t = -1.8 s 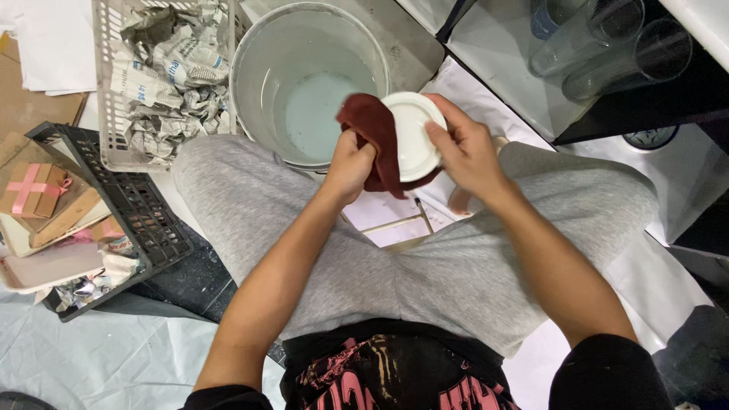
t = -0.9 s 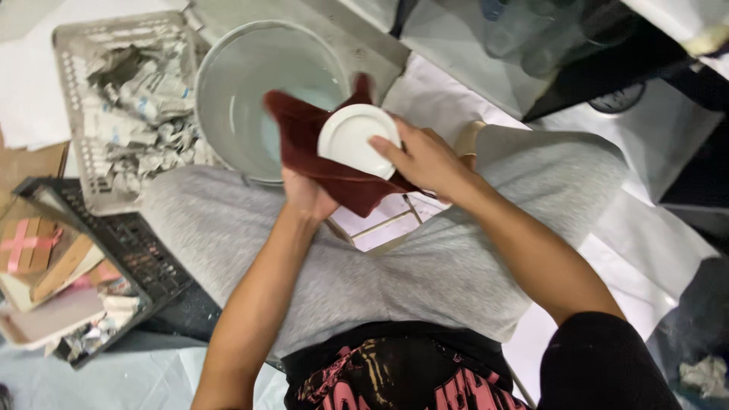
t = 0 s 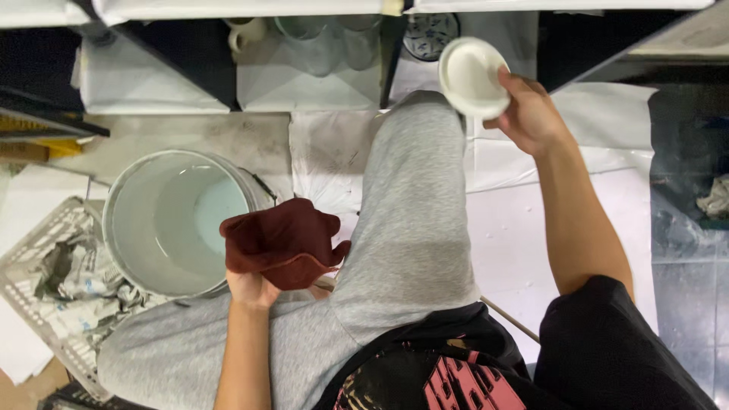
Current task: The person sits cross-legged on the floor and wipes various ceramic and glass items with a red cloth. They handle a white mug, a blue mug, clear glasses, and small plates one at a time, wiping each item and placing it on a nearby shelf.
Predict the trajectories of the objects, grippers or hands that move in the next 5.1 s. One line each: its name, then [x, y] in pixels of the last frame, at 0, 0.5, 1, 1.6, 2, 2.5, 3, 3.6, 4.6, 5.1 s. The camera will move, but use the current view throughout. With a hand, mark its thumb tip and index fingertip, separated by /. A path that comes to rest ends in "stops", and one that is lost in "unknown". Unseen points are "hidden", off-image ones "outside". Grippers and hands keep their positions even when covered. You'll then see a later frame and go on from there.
dark red cloth: [285, 243] [314, 247] [294, 233] [293, 229] [293, 228] [264, 221] [185, 227] [175, 223] [239, 271] [298, 296]
small white plate: [474, 77] [454, 42] [444, 35] [439, 35] [440, 35] [458, 45] stops
small cream plate: hidden hidden hidden hidden hidden hidden hidden [207, 13] [220, 247] [319, 281]
left hand: [238, 238]/[265, 218] [267, 238]/[294, 220] [288, 230]/[284, 221] [300, 232]/[296, 225] [296, 229]/[291, 219] [252, 217]/[254, 202] [157, 223]/[168, 206] [156, 224]/[160, 211] [216, 268]/[226, 247] [316, 293]/[301, 281]
right hand: [501, 69]/[480, 81] [469, 46]/[456, 57] [458, 38]/[451, 60] [450, 44]/[452, 73] [448, 45]/[450, 68] [465, 61]/[483, 61] [158, 123]/[163, 134] [207, 26]/[207, 46] [242, 243]/[258, 247] [329, 277]/[334, 278]

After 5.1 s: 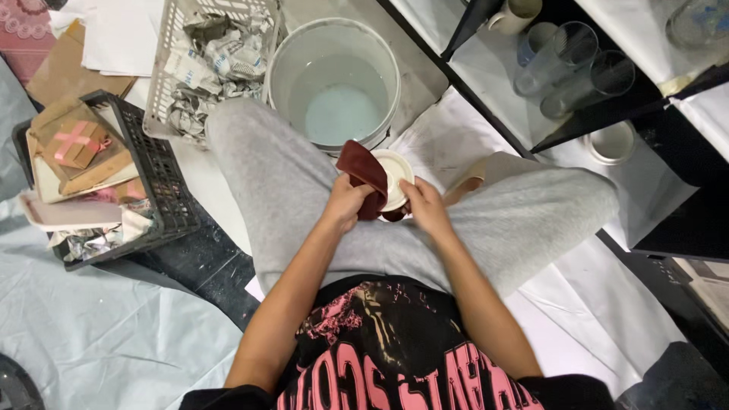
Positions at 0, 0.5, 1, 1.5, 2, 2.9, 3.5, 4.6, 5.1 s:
dark red cloth: [363, 177] [357, 180] [356, 190] [363, 191] [366, 194] [361, 191] [374, 209] [364, 204] [367, 213]
small cream plate: [390, 180] [382, 190] [377, 200] [385, 194] [387, 187] [380, 198] [390, 212] [381, 198] [386, 211]
left hand: [377, 186]/[374, 171] [366, 187]/[370, 176] [367, 193]/[360, 184] [374, 205]/[373, 184] [363, 186]/[366, 187] [362, 187]/[363, 178] [379, 204]/[384, 192] [370, 202]/[374, 185] [366, 196]/[385, 188]
right hand: [401, 183]/[397, 190] [395, 195]/[393, 201] [390, 204]/[392, 206] [398, 188]/[402, 194] [396, 195]/[406, 174] [387, 202]/[396, 181] [395, 190]/[393, 182] [396, 195]/[391, 179] [392, 199]/[395, 185]

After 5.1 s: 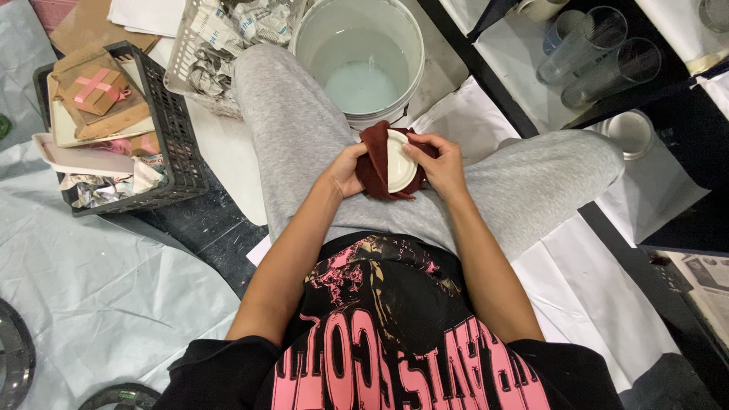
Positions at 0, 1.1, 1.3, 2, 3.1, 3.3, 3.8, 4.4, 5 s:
dark red cloth: [377, 162] [448, 138] [468, 142] [462, 145] [495, 121] [490, 124] [475, 106] [394, 14] outside
small cream plate: [396, 161] [472, 153] [497, 165] [614, 183] [613, 149] [614, 151] hidden hidden hidden
left hand: [379, 142]/[398, 139] [450, 160]/[440, 120] [458, 161]/[462, 128] [482, 102]/[498, 114] [502, 70]/[512, 105] [495, 63]/[502, 107] [467, 57]/[490, 85] outside outside
right hand: [405, 148]/[408, 135] [466, 151]/[466, 155] [506, 154]/[506, 158] [636, 195]/[621, 189] [620, 164]/[613, 159] [617, 166]/[620, 168] [645, 140]/[645, 137] outside [517, 11]/[504, 9]

